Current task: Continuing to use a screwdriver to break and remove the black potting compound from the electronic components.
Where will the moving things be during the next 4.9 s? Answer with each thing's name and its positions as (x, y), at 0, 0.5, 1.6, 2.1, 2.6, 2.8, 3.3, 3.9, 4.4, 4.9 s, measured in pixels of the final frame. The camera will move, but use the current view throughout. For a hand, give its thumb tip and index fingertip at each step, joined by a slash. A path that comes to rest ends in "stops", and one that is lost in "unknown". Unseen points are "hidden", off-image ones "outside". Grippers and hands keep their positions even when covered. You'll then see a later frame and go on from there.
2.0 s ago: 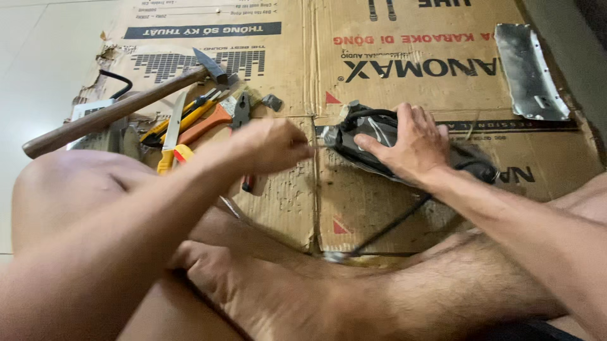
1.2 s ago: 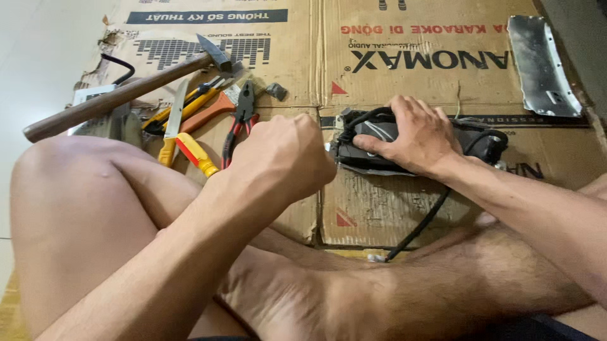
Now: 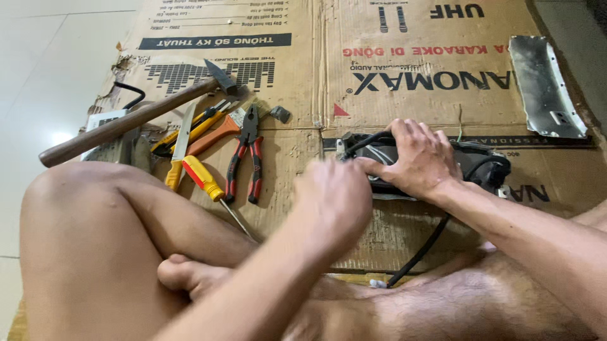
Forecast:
small flat screwdriver with amber handle: hidden (343, 210) hidden (340, 205) (345, 201) (321, 179) (330, 156) (341, 181) (350, 199) (353, 196)
left hand: (351, 182)/(349, 193) (346, 231)/(345, 223) (362, 157)/(340, 172) (344, 215)/(338, 214) (346, 203)/(341, 191) (330, 194)/(325, 197) (335, 167)/(327, 176) (354, 197)/(342, 205) (354, 197)/(354, 195) (371, 201)/(381, 203)
right hand: (366, 166)/(390, 138) (357, 162)/(394, 141) (360, 162)/(391, 136) (358, 163)/(394, 136) (354, 157)/(394, 124) (356, 153)/(393, 135) (355, 152)/(393, 133) (359, 156)/(394, 134) (355, 151)/(395, 133) (355, 153)/(395, 134)

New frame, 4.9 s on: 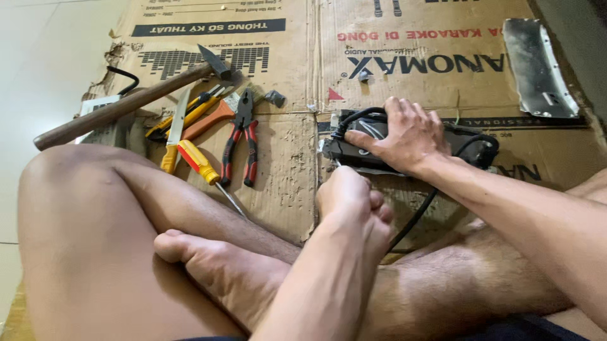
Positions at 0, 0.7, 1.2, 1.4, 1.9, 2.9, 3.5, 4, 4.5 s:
small flat screwdriver with amber handle: (344, 175) hidden hidden hidden (341, 177) hidden hidden (302, 141) (266, 124)
left hand: (362, 180)/(371, 181) (323, 163)/(324, 172) (338, 148)/(334, 161) (346, 177)/(345, 186) (345, 176)/(338, 166) (307, 149)/(302, 153) (311, 141)/(309, 145) (318, 141)/(305, 150) (275, 122)/(270, 139)
right hand: (347, 135)/(387, 116) (347, 138)/(389, 121) (353, 138)/(387, 118) (351, 137)/(387, 117) (349, 134)/(388, 118) (349, 134)/(386, 116) (349, 133)/(387, 115) (350, 133)/(388, 116) (347, 131)/(387, 91)

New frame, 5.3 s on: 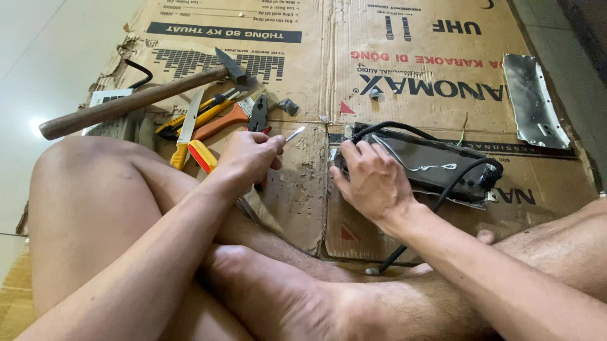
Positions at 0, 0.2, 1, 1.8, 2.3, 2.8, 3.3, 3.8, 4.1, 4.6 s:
small flat screwdriver with amber handle: (280, 144) (280, 143) (280, 143) (329, 175) (333, 179) (338, 173) hidden hidden hidden (332, 170)
dark grey chunk of potting compound: (340, 163) (338, 161) (403, 125) (401, 113) stops
left hand: (283, 143)/(283, 156) (284, 144)/(283, 158) (283, 147)/(282, 155) (323, 174)/(337, 190) (333, 178)/(349, 175) (335, 174)/(345, 176) (415, 210)/(382, 197) (365, 195)/(339, 188) (330, 161)/(319, 166) (329, 172)/(339, 179)
right hand: (336, 169)/(344, 158) (338, 177)/(345, 161) (385, 123)/(395, 119) (356, 177)/(385, 115) (354, 185)/(384, 128) (355, 185)/(381, 130) (383, 172)/(380, 128) (375, 183)/(387, 127) (369, 184)/(388, 126) (364, 185)/(387, 126)

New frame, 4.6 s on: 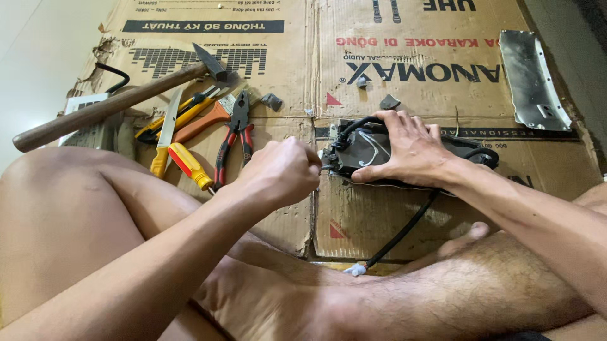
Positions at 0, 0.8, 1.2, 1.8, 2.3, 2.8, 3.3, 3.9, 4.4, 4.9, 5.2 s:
small flat screwdriver with amber handle: (317, 169) (322, 176) (315, 168) (324, 174) (318, 173) hidden hidden (317, 176) (325, 181) (332, 185) (332, 182)
left hand: (312, 171)/(325, 178) (325, 177)/(327, 183) (316, 166)/(315, 176) (323, 175)/(332, 185) (319, 164)/(325, 179) (326, 172)/(320, 176) (333, 162)/(332, 172) (315, 178)/(317, 182) (324, 180)/(325, 188) (340, 185)/(340, 190) (325, 175)/(327, 173)
right hand: (352, 181)/(376, 117) (348, 176)/(380, 116) (348, 176)/(377, 117) (348, 173)/(378, 116) (347, 170)/(381, 116) (353, 177)/(378, 116) (352, 180)/(378, 119) (351, 182)/(377, 120) (352, 179)/(377, 121) (350, 178)/(380, 118) (349, 172)/(383, 117)

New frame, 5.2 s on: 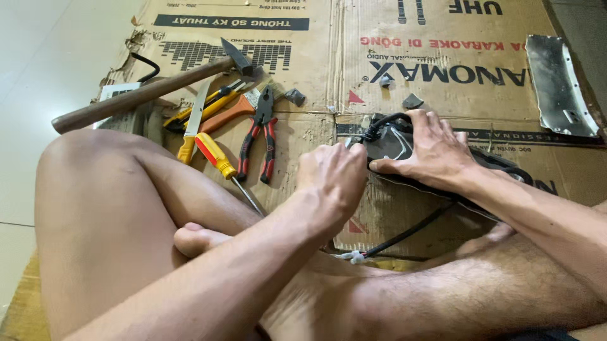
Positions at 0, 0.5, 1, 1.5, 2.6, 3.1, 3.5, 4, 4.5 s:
left hand: (347, 169)/(347, 168) (362, 172)/(360, 178) (353, 171)/(350, 182) (342, 176)/(356, 186) (340, 161)/(338, 171) (345, 167)/(346, 178) (349, 176)/(353, 180) (352, 187)/(360, 186) (357, 169)/(347, 181)

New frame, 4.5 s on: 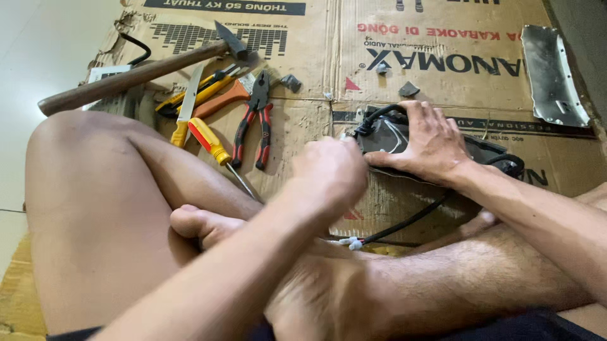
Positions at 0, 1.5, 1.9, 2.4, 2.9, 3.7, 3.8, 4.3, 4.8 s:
black potted electronic module with cables: (437, 152) (441, 150) (443, 152) (452, 143) (429, 116) (409, 97) (406, 99) (405, 108) (425, 154)
small flat screwdriver with amber handle: hidden (315, 152) (317, 156) (313, 158) (315, 159) (311, 165) (311, 165) (312, 164) (325, 193)
left hand: (354, 155)/(344, 168) (322, 154)/(322, 158) (322, 159)/(321, 162) (319, 161)/(319, 164) (317, 162)/(317, 166) (315, 167)/(308, 175) (312, 167)/(309, 175) (318, 164)/(316, 171) (269, 128)/(279, 147)
right hand: (366, 159)/(399, 105) (402, 146)/(423, 116) (397, 157)/(418, 120) (401, 151)/(429, 125) (420, 131)/(420, 106) (376, 76)/(397, 66) (370, 84)/(399, 54) (371, 120)/(403, 70) (397, 131)/(414, 121)

